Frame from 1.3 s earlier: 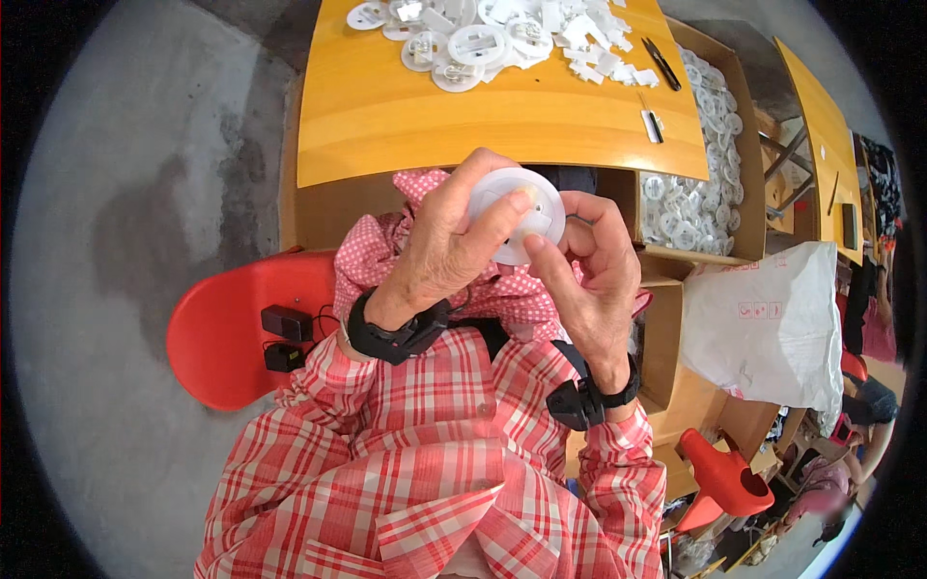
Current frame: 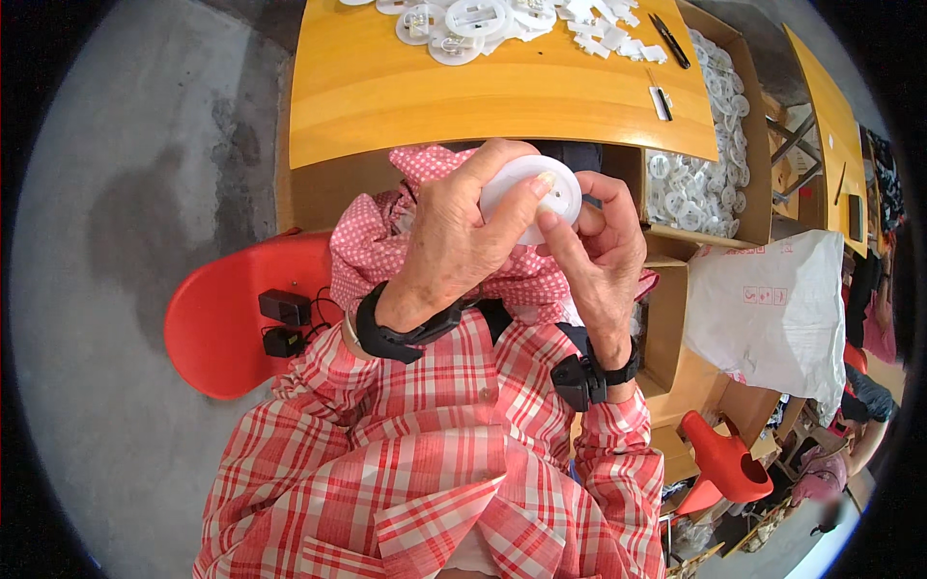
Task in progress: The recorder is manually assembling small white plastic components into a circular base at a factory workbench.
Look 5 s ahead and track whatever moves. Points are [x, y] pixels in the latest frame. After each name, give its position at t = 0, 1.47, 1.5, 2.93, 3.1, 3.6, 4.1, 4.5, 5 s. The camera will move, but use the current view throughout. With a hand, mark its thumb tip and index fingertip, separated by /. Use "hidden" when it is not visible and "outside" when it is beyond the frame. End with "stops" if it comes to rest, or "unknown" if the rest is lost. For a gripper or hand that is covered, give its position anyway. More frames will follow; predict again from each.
round white plastic base: [532, 198] [541, 207] [542, 209] [608, 215] [681, 253] hidden hidden hidden hidden
round white plastic base: [477, 17] [477, 17] [477, 17] [477, 17] [477, 17] [473, 19] [464, 43] [488, 114] [486, 111]
left hand: [541, 189]/[535, 166] [538, 208]/[538, 179] [540, 211]/[540, 178] [546, 189]/[535, 174] [492, 113]/[470, 90] [493, 48]/outside [496, 74]/[454, 17] [525, 152]/[482, 86] [518, 145]/[483, 85]
right hand: [548, 213]/[565, 182] [554, 226]/[565, 198] [557, 226]/[566, 197] [628, 228]/[628, 217] [684, 270]/[680, 267] [614, 329]/[607, 333] [681, 179]/[681, 174] [581, 68]/[599, 52] [572, 88]/[577, 76]

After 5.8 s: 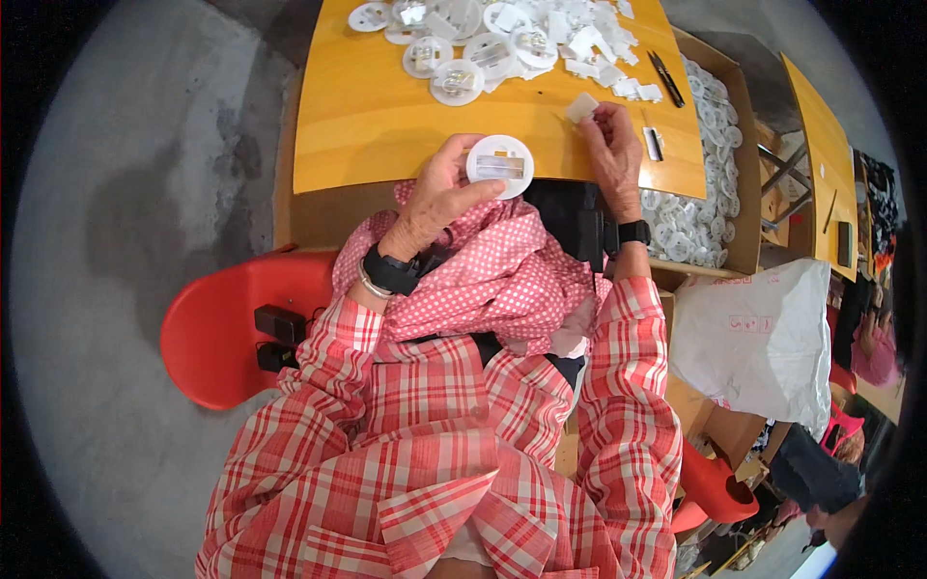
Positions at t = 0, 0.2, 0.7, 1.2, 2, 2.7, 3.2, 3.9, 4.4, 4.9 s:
round white plastic base: [500, 166] [493, 172] [473, 194] [504, 211] [514, 219] [512, 222] [511, 226] [509, 222] [503, 226] [494, 224]
small white battery cover: [581, 109] [579, 112] [579, 116] [577, 165] [510, 221] [509, 222] [510, 225] [505, 223] [502, 221] [493, 221]
left hand: [503, 184]/[493, 145] [490, 186]/[491, 154] [470, 190]/[479, 170] [501, 250]/[506, 173] [514, 266]/[510, 181] [510, 272]/[508, 182] [510, 275]/[509, 185] [508, 274]/[508, 182] [498, 242]/[504, 192] [502, 210]/[498, 193]
right hand: [585, 121]/[592, 113] [587, 119]/[591, 111] [590, 116]/[586, 107] [592, 167]/[588, 158] [538, 221]/[551, 216] [535, 223]/[545, 215] [537, 225]/[546, 218] [535, 226]/[542, 218] [539, 248]/[524, 209] [495, 253]/[521, 216]

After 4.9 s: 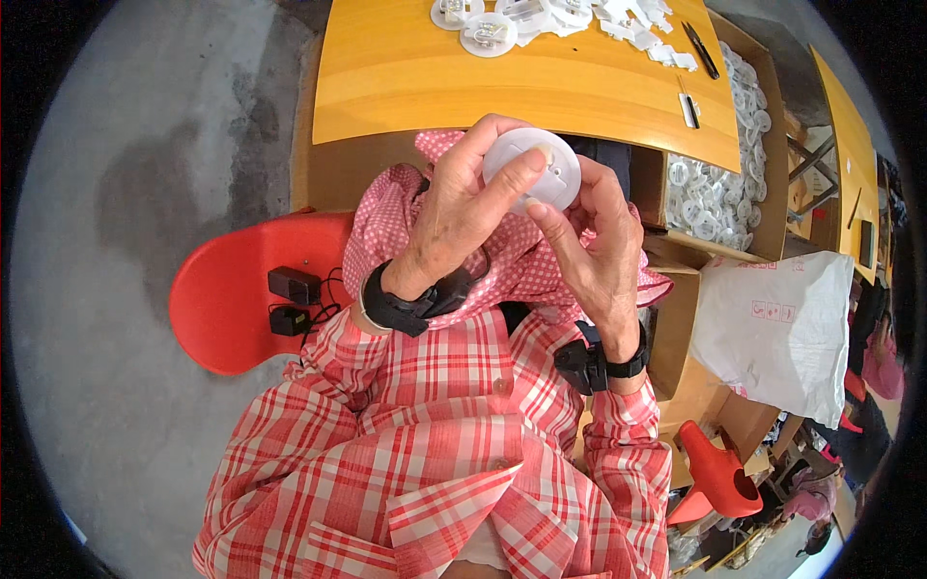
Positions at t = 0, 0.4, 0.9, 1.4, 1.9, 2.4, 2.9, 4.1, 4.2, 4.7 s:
round white plastic base: [532, 172] [537, 179] [552, 178] [551, 184] [560, 189] [560, 189] [547, 183] [557, 179] [549, 172] [698, 259]
small white battery cover: [529, 172] [534, 179] [551, 179] [550, 185] [559, 191] [558, 191] [546, 183] [556, 180] [549, 174] [698, 259]
left hand: [540, 158]/[534, 142] [551, 170]/[539, 147] [524, 144]/[543, 156] [520, 147]/[542, 165] [535, 171]/[554, 163] [532, 168]/[555, 162] [498, 128]/[542, 161] [553, 172]/[559, 152] [552, 164]/[558, 145] [500, 122]/[500, 115]
right hand: [529, 208]/[558, 169] [536, 215]/[563, 173] [565, 200]/[574, 161] [565, 204]/[572, 167] [566, 208]/[575, 171] [564, 207]/[577, 170] [570, 202]/[572, 162] [573, 196]/[584, 162] [575, 187]/[585, 154] [693, 270]/[690, 261]

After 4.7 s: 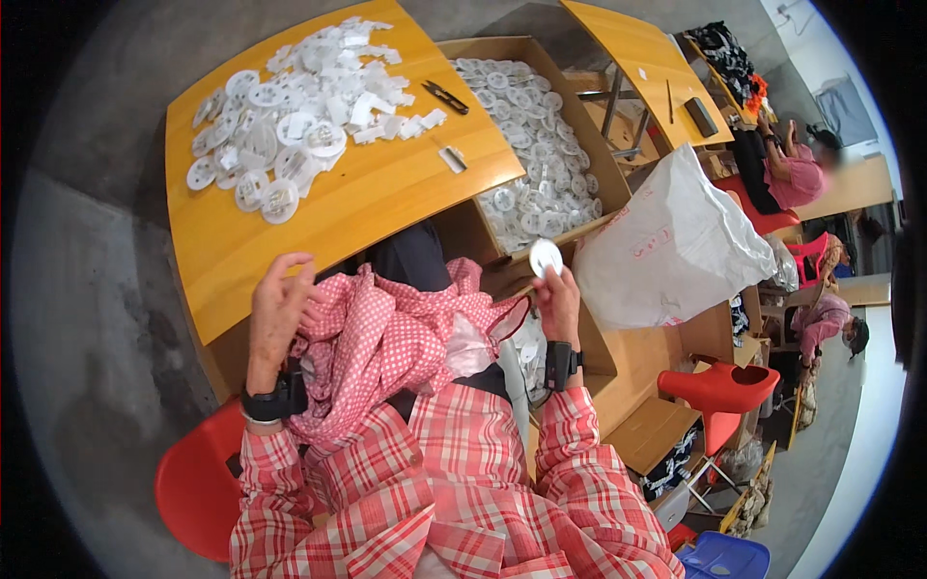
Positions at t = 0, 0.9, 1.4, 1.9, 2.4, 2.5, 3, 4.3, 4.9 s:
round white plastic base: [280, 201] [277, 199] [300, 225] [308, 236] [305, 234] [305, 235] [304, 236] [312, 287] [314, 284]
small white battery cover: hidden hidden hidden hidden [371, 191] [369, 191] [380, 202] [324, 278] [326, 279]
left hand: [311, 268]/[313, 260] [303, 210]/[281, 184] [280, 221]/[302, 214] [273, 241]/[310, 224] [271, 238]/[307, 221] [271, 238]/[307, 220] [270, 237]/[307, 220] [276, 289]/[318, 250] [278, 286]/[320, 250]
right hand: [547, 270]/[541, 265] [556, 273]/[552, 271] [404, 164]/[405, 147] [376, 157]/[379, 146] [386, 199]/[384, 183] [381, 194]/[370, 174] [381, 203]/[376, 191] [343, 272]/[346, 261] [345, 272]/[347, 261]

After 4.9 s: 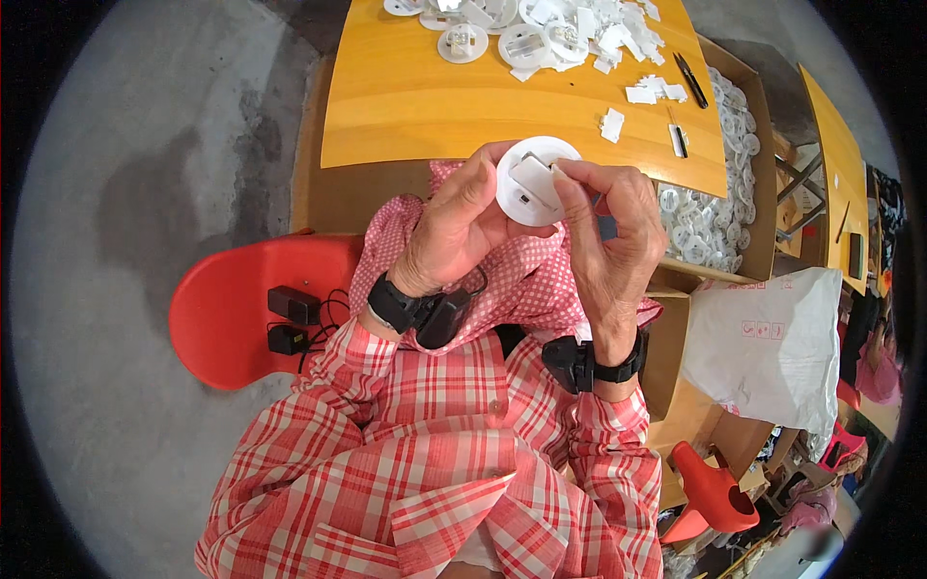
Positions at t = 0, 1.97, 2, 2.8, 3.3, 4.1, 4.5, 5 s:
round white plastic base: [539, 181] [523, 195] [521, 196] [532, 200] [542, 210] stops
small white battery cover: [536, 181] [522, 195] [520, 196] [531, 202] [540, 211] stops
left hand: [480, 156]/[532, 146] [520, 173]/[524, 165] [521, 175]/[524, 166] [532, 183]/[531, 173] [518, 173]/[540, 193] [548, 204]/[545, 193] [539, 196]/[540, 191] [547, 208]/[547, 191]
right hand: [561, 186]/[574, 178] [527, 226]/[555, 192] [525, 228]/[553, 192] [539, 229]/[557, 191] [591, 217]/[567, 197] [551, 234]/[562, 205] [560, 224]/[559, 201] [586, 217]/[561, 199]

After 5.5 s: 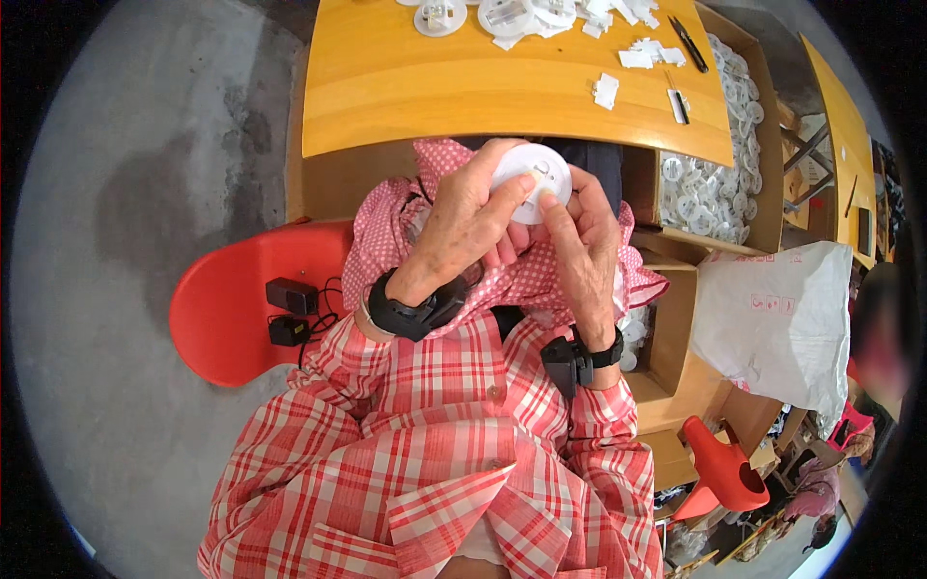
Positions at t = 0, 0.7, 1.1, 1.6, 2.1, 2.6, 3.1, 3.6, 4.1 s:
round white plastic base: [440, 16] [440, 16] [441, 28] [445, 92] [474, 139] [497, 176] [488, 158] [503, 162] [503, 165]
small white battery cover: [605, 91] [605, 91] [605, 91] [605, 91] [598, 98] [591, 106] [584, 113] [538, 154] [503, 166]
left hand: [530, 179]/[533, 160] [443, 49]/[422, 22] [455, 50]/[449, 17] [393, 69]/[453, 79] [411, 100]/[500, 110] [427, 125]/[512, 131] [428, 120]/[508, 135] [440, 122]/[518, 134] [440, 121]/[522, 134]
right hand: [549, 201]/[551, 178] [634, 319]/[635, 321] [636, 321]/[641, 320] [632, 122]/[633, 104] [594, 106]/[599, 97] [620, 116]/[612, 84] [601, 112]/[593, 100] [562, 155]/[555, 131] [541, 166]/[541, 150]

